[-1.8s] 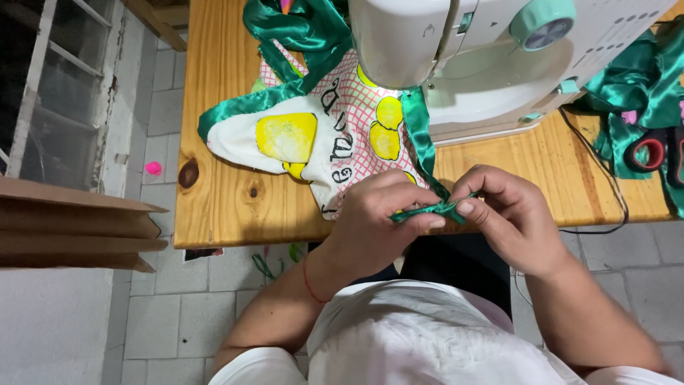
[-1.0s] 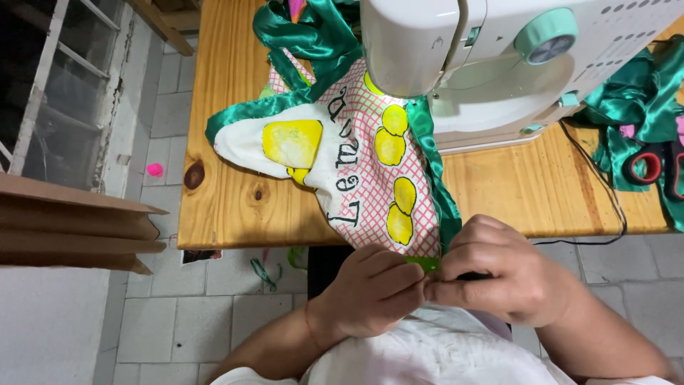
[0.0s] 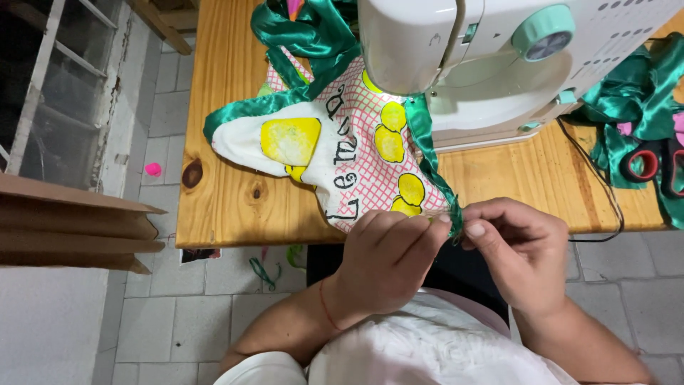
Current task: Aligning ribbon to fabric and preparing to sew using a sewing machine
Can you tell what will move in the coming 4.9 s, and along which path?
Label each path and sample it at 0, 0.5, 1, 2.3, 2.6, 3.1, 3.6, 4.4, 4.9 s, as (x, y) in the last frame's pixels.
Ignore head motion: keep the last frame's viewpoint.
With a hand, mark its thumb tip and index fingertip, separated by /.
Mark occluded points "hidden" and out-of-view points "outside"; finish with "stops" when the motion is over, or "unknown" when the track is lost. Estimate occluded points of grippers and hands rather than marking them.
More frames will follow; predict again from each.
left hand: (437, 238)/(446, 224) (434, 232)/(440, 216) (438, 218)/(436, 202) (425, 215)/(433, 214) (426, 220)/(434, 218) (428, 260)/(435, 250) (417, 284)/(409, 292) (422, 299)/(414, 305) (420, 285)/(413, 281)
right hand: (470, 223)/(464, 220) (463, 223)/(457, 221) (453, 215)/(458, 215) (450, 215)/(454, 212) (452, 211)/(448, 215) (472, 252)/(465, 255) (448, 287)/(419, 282) (424, 292)/(412, 283) (428, 298)/(408, 205)

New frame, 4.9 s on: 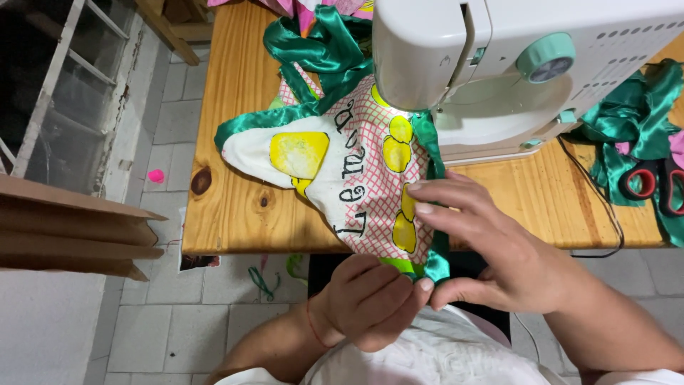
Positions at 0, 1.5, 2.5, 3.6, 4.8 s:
left hand: (430, 293)/(423, 288) (438, 287)/(425, 307) (443, 276)/(429, 274) (429, 238)/(419, 233) (291, 119)/(310, 85)
right hand: (438, 305)/(421, 214) (431, 160)/(416, 145) (445, 278)/(432, 260) (446, 244)/(441, 221) (435, 269)/(421, 262)

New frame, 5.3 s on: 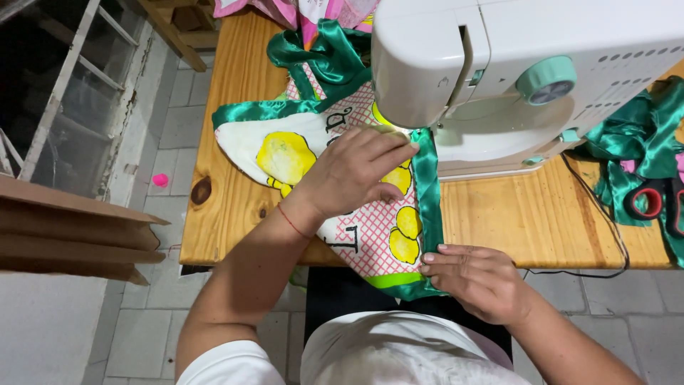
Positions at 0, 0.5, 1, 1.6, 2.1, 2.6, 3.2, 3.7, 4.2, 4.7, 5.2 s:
lemon-print fabric with green satin ribbon trim: (355, 171) (353, 171) (354, 171) (353, 173) (350, 172) (350, 169) (352, 166) (354, 167) (352, 162) (352, 158) (353, 156)
left hand: (406, 202)/(412, 149) (418, 139)/(390, 88) (415, 147)/(383, 82) (415, 148)/(369, 68) (413, 145)/(374, 66) (408, 145)/(388, 70) (380, 130)/(387, 107) (386, 123)/(388, 111) (385, 106)/(386, 100) (390, 99)/(391, 90) (397, 81)/(387, 92)
right hand: (445, 289)/(431, 281) (435, 283)/(420, 273) (433, 282)/(421, 271) (433, 281)/(422, 272) (434, 280)/(424, 271) (436, 278)/(425, 269) (433, 278)/(424, 269) (432, 278)/(421, 270) (431, 275)/(419, 266) (429, 272)/(418, 263) (432, 268)/(423, 259)

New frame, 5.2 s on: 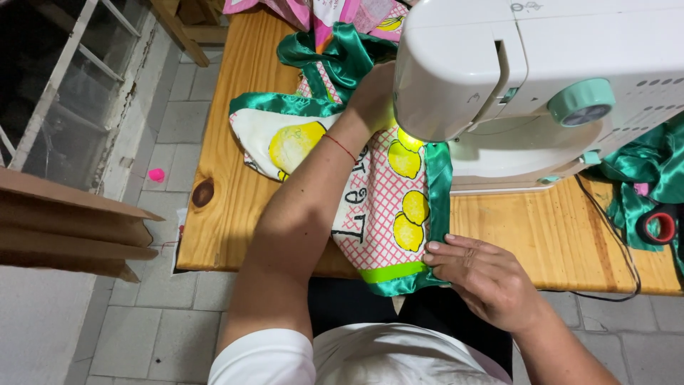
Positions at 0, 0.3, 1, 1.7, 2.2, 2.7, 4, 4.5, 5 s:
lemon-print fabric with green satin ribbon trim: (363, 161) (363, 159) (363, 155) (361, 152) (361, 149) (358, 149) stops
left hand: (410, 87)/(400, 98) (404, 92)/(401, 93) (415, 84)/(413, 78) (419, 82)/(414, 75) (422, 74)/(415, 74) (420, 212)/(425, 174) (395, 215)/(434, 155) (380, 214)/(423, 154) (368, 207)/(426, 155)
right hand: (444, 283)/(435, 273) (443, 279)/(434, 269) (442, 274)/(437, 262) (446, 265)/(434, 257) (435, 259)/(428, 254) (441, 258)/(433, 255) (438, 259)/(432, 253) (439, 257)/(431, 252) (447, 257)/(435, 250)

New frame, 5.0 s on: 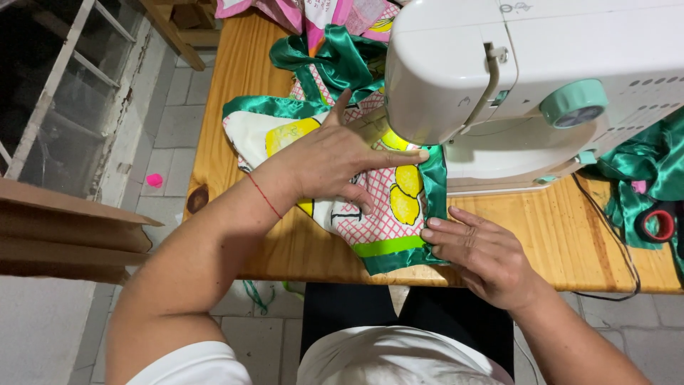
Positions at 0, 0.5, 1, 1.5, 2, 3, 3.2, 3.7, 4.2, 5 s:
left hand: (365, 211)/(423, 158) (360, 206)/(422, 157) (432, 286)/(449, 246) (440, 260)/(439, 244) (445, 269)/(440, 262) (443, 263)/(439, 253) (446, 263)/(442, 251) (434, 245)/(438, 233) (390, 97)/(401, 92) (386, 136)/(391, 106)
right hand: (447, 261)/(434, 254) (442, 259)/(432, 250) (435, 259)/(430, 251) (444, 249)/(445, 236) (471, 208)/(443, 188) (445, 238)/(419, 226) (449, 241)/(427, 229) (437, 252)/(432, 226) (434, 255)/(424, 225) (429, 245)/(421, 218)

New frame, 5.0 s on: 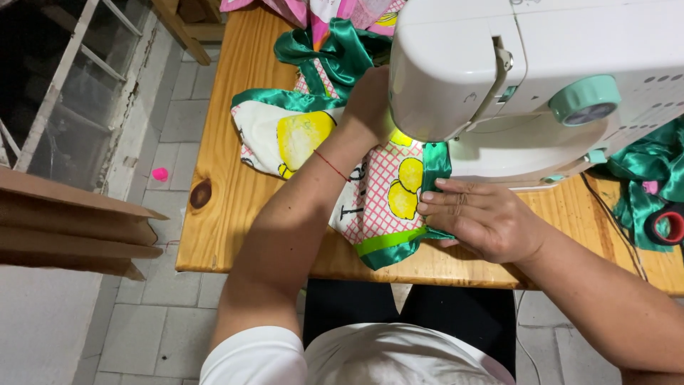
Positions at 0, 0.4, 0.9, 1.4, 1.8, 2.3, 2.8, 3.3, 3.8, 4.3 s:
lemon-print fabric with green satin ribbon trim: (356, 149) (355, 148) (356, 145) (358, 142) (357, 140) (355, 138) (353, 136) (352, 134) stops
left hand: (391, 133)/(397, 103) (395, 115)/(398, 101) (392, 111)/(396, 98) (401, 92)/(394, 97) (412, 86)/(394, 95) (403, 80)/(387, 83) (405, 73)/(386, 73) (404, 72)/(388, 75) stops
right hand: (433, 246)/(426, 218) (434, 245)/(426, 216) (445, 242)/(435, 211) (445, 234)/(437, 206) (443, 230)/(435, 200) (442, 228)/(431, 198) (441, 224)/(431, 191) (444, 215)/(432, 185) (440, 204)/(431, 177) (435, 199)/(428, 172)

